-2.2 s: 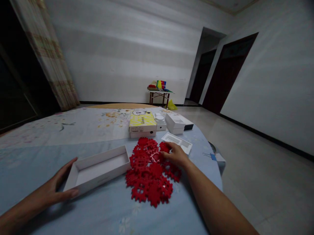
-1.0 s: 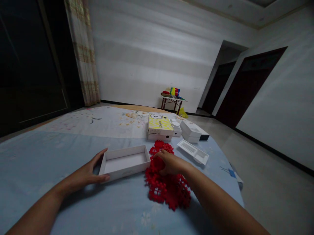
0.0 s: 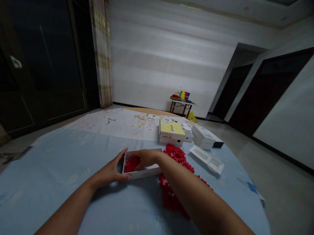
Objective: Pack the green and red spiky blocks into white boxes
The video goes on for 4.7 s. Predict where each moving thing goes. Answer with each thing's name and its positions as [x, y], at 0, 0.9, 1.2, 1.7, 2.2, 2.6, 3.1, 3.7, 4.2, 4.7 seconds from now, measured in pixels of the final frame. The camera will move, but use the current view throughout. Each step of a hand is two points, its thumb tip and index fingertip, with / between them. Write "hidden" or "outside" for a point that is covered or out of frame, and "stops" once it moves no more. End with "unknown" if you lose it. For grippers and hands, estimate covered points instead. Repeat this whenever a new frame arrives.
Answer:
second stack of red spiky blocks: hidden hidden hidden [178, 145] [181, 152] [184, 158] [175, 162] [175, 160] [135, 160] [132, 163]
left hand: [129, 176]/[127, 149] [129, 174]/[127, 149] [127, 173]/[126, 149] [125, 171]/[124, 149] [126, 170]/[124, 149] [126, 170]/[123, 149] [126, 170]/[124, 149] [126, 171]/[125, 149] [128, 175]/[127, 150] [128, 175]/[128, 150]
right hand: [136, 173]/[127, 161] [167, 145]/[163, 142] [172, 152]/[170, 146] [177, 149]/[176, 146] unknown

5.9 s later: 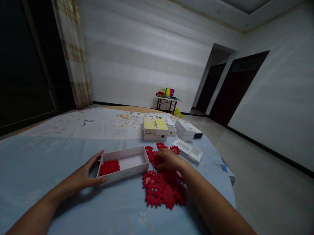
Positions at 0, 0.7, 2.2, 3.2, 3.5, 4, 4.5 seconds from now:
third stack of red spiky blocks: [158, 159] [151, 144] [107, 165] stops
fourth stack of red spiky blocks: hidden hidden hidden [173, 149] [174, 146] [163, 146] [159, 145]
left hand: [107, 174]/[103, 151] [102, 173]/[98, 151] [104, 178]/[101, 151] [98, 154]/[99, 151] stops
right hand: [159, 168]/[154, 158] [150, 147]/[152, 142] [107, 172]/[103, 158] [174, 154]/[169, 146] [176, 152]/[171, 143] [166, 153]/[162, 145] [163, 151]/[158, 145]

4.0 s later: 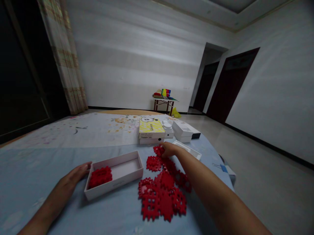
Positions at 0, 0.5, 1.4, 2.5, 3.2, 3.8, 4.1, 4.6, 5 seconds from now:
fourth stack of red spiky blocks: [160, 150] [156, 149] [139, 143] [120, 175] stops
fifth stack of red spiky blocks: hidden hidden hidden hidden [152, 154] [151, 157] [152, 154] [148, 165] [151, 161]
left hand: [87, 165]/[92, 164] [86, 166]/[92, 163] [92, 169]/[95, 163] [96, 171]/[97, 163] [91, 168]/[96, 164] stops
right hand: [163, 157]/[159, 148] [160, 155]/[155, 149] [139, 153]/[135, 138] [133, 162]/[125, 159] [152, 159]/[150, 148] [156, 163]/[147, 154] [153, 161]/[151, 147] [144, 177]/[148, 161] [151, 168]/[151, 153]

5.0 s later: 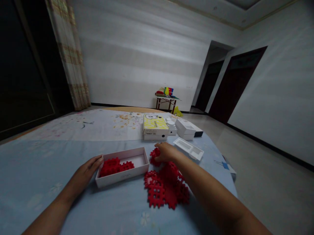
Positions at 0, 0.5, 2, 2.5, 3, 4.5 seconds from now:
fifth stack of red spiky blocks: [155, 156] [155, 153] [125, 166] stops
pile of red spiky blocks: [166, 186] [166, 186] [166, 186] [166, 186] [164, 182] [162, 155]
right hand: [156, 162]/[155, 148] [157, 161]/[153, 146] [148, 155]/[142, 149] [177, 160]/[177, 149] [173, 212]/[169, 167] [165, 160]/[165, 155]

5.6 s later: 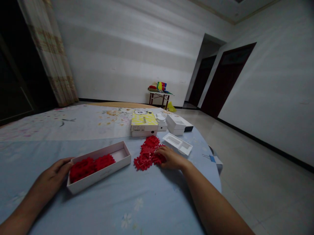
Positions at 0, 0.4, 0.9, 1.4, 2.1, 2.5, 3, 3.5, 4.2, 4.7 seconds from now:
open white rectangular box: [99, 166] [101, 167] [103, 173] [105, 174] [106, 174] [105, 174] [106, 174] [105, 175] [106, 175] [104, 177]
sixth stack of red spiky blocks: [158, 157] [155, 153] [147, 156] [132, 155] [125, 160] [121, 166] [121, 167] [120, 168] [118, 172] [118, 172]
left hand: [73, 161]/[76, 160] [75, 161]/[79, 159] [79, 164]/[84, 160] [77, 163]/[85, 161] [76, 163]/[86, 160] [76, 163]/[86, 160] [78, 163]/[86, 160] [80, 165]/[86, 162] [80, 164]/[85, 161] [93, 172]/[96, 164]
right hand: [160, 167]/[153, 155] [154, 164]/[152, 147] [147, 170]/[143, 153] [129, 167]/[128, 148] [122, 173]/[119, 154] [118, 179]/[119, 161] [122, 171]/[120, 167] [117, 178]/[117, 169] [113, 169]/[106, 161] [110, 171]/[102, 166]

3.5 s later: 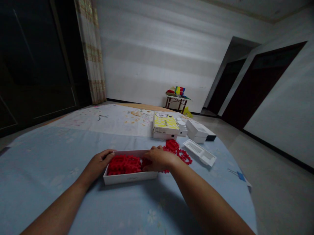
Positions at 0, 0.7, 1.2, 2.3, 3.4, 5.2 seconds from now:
seventh stack of red spiky blocks: hidden hidden hidden hidden [179, 150] [166, 163]
left hand: [116, 153]/[118, 152] [116, 153]/[118, 152] [126, 162]/[128, 156] [133, 169]/[136, 163] [106, 149]/[110, 150] [108, 149]/[111, 151]
right hand: [145, 172]/[144, 164] [142, 163]/[136, 154] [140, 164]/[133, 158] [156, 153]/[154, 146] [179, 152]/[174, 148] [164, 172]/[163, 159]

